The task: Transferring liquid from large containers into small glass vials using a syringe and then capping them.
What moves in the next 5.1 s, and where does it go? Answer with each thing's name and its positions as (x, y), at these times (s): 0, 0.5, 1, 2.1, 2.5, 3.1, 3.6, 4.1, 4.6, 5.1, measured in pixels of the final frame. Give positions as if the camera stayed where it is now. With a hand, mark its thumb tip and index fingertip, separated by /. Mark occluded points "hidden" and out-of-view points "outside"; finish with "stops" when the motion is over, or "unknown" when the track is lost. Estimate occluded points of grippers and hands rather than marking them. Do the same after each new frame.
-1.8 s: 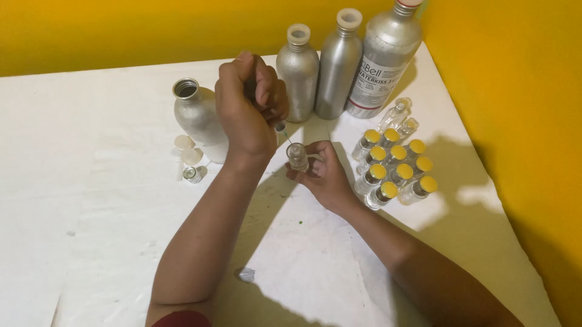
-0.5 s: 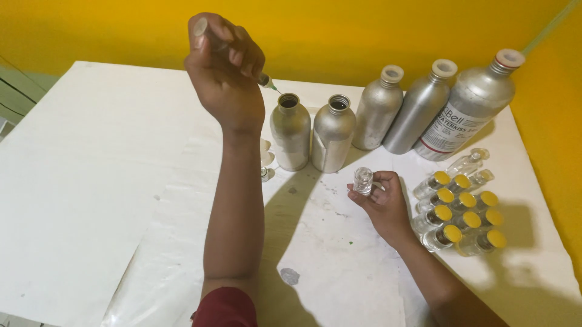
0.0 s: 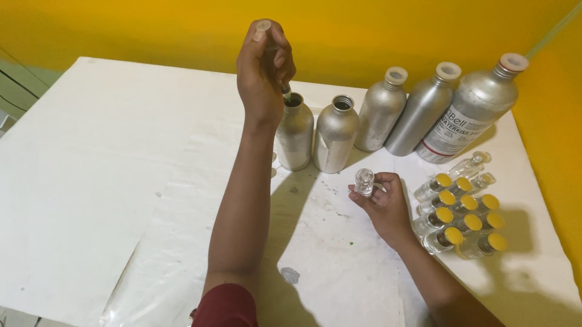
left hand: (257, 34)/(281, 45) (264, 35)/(285, 44) (265, 36)/(286, 42) (267, 36)/(291, 38) (267, 38)/(291, 36) (268, 36)/(292, 31) (267, 36)/(291, 30) (268, 36)/(293, 28) stops

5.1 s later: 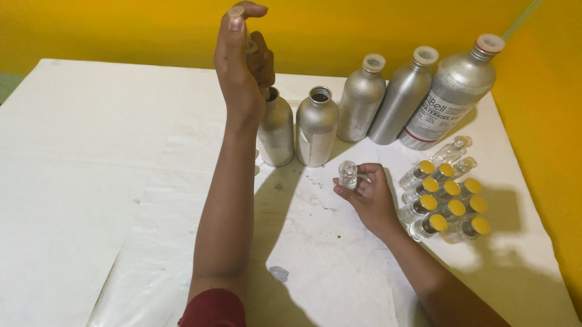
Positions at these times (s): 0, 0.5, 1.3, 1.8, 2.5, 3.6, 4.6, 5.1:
clear plastic syringe: (253, 51) (253, 52) (252, 52) (251, 52) (255, 51) (241, 50) (226, 55) (227, 94)
left hand: (231, 27)/(262, 17) (230, 28)/(264, 17) (229, 26)/(261, 12) (228, 26)/(260, 8) (233, 24)/(262, 5) (214, 29)/(247, 8) (196, 42)/(235, 14) (155, 119)/(247, 119)

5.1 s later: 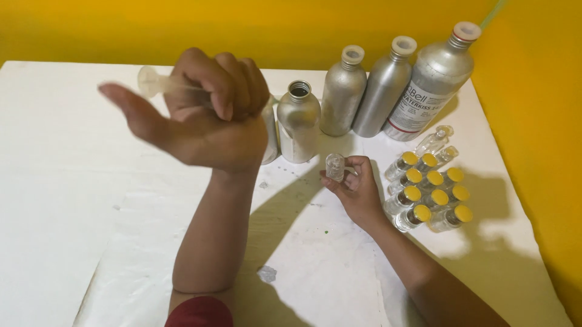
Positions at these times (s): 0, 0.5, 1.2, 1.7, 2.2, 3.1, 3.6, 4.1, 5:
clear plastic syringe: (195, 90) (306, 97) (314, 99) (314, 98) (313, 99) stops
small uncapped glass vial: (335, 167) (335, 166) (335, 166) (334, 161) stops
left hand: (115, 120)/(219, 116) (281, 60)/(300, 113) (294, 65)/(308, 109) (294, 64)/(308, 110) (293, 66)/(307, 110) stops
right hand: (327, 183)/(345, 163) (326, 181)/(343, 161) (326, 181)/(342, 161) (327, 178)/(341, 157) (335, 171)/(338, 150) (335, 177)/(344, 152) (333, 175)/(349, 155) (339, 169)/(340, 152) (331, 175)/(345, 156)

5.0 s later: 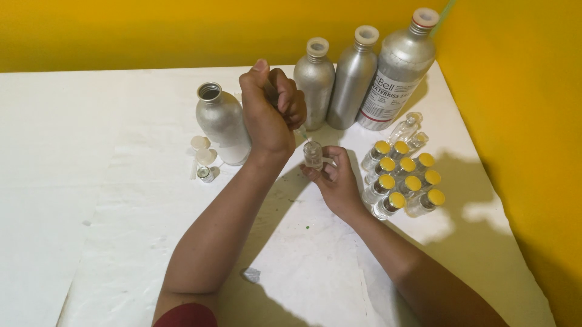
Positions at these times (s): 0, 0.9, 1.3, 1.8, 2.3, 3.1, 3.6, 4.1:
left hand: (255, 68)/(271, 106) (253, 58)/(276, 105) (254, 57)/(275, 104) (250, 56)/(272, 102) (251, 57)/(271, 101) (257, 56)/(274, 102) stops

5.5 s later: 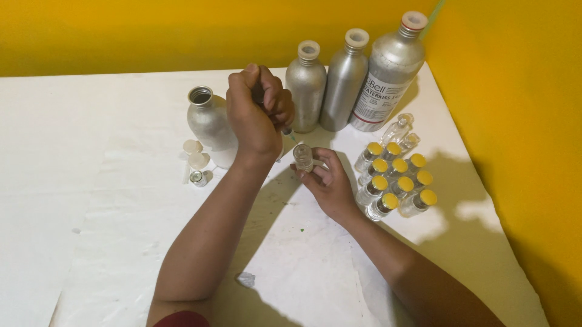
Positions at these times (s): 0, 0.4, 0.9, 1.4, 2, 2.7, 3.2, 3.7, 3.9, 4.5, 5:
clear plastic syringe: (270, 104) (185, 71) (113, 48) (164, 56) (165, 57) (167, 55) (166, 55) (165, 53) stops
left hand: (248, 63)/(264, 104) (149, 68)/(182, 63) (60, 32)/(98, 30) (132, 30)/(157, 35) (131, 29)/(163, 34) (136, 30)/(167, 29) (135, 31)/(169, 23) (133, 27)/(167, 14) (133, 28)/(168, 11) (135, 28)/(165, 7) (134, 26)/(163, 8)

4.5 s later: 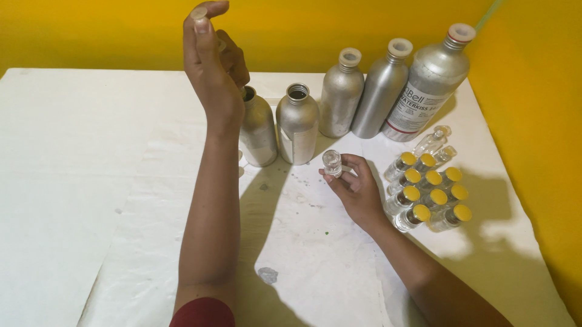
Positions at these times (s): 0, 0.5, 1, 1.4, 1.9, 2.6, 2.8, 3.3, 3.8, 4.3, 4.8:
clear plastic syringe: (222, 49) (221, 48) (221, 49) (219, 49) (221, 49) (222, 51) (221, 51) (222, 52) (223, 50) (213, 50) (193, 52)
left hand: (197, 27)/(224, 9) (196, 26)/(221, 10) (193, 27)/(221, 9) (187, 27)/(217, 8) (190, 29)/(218, 7) (192, 28)/(220, 5) (193, 30)/(217, 4) (193, 32)/(213, 0) (196, 30)/(217, 1) (183, 35)/(203, 2) (155, 41)/(170, 0)

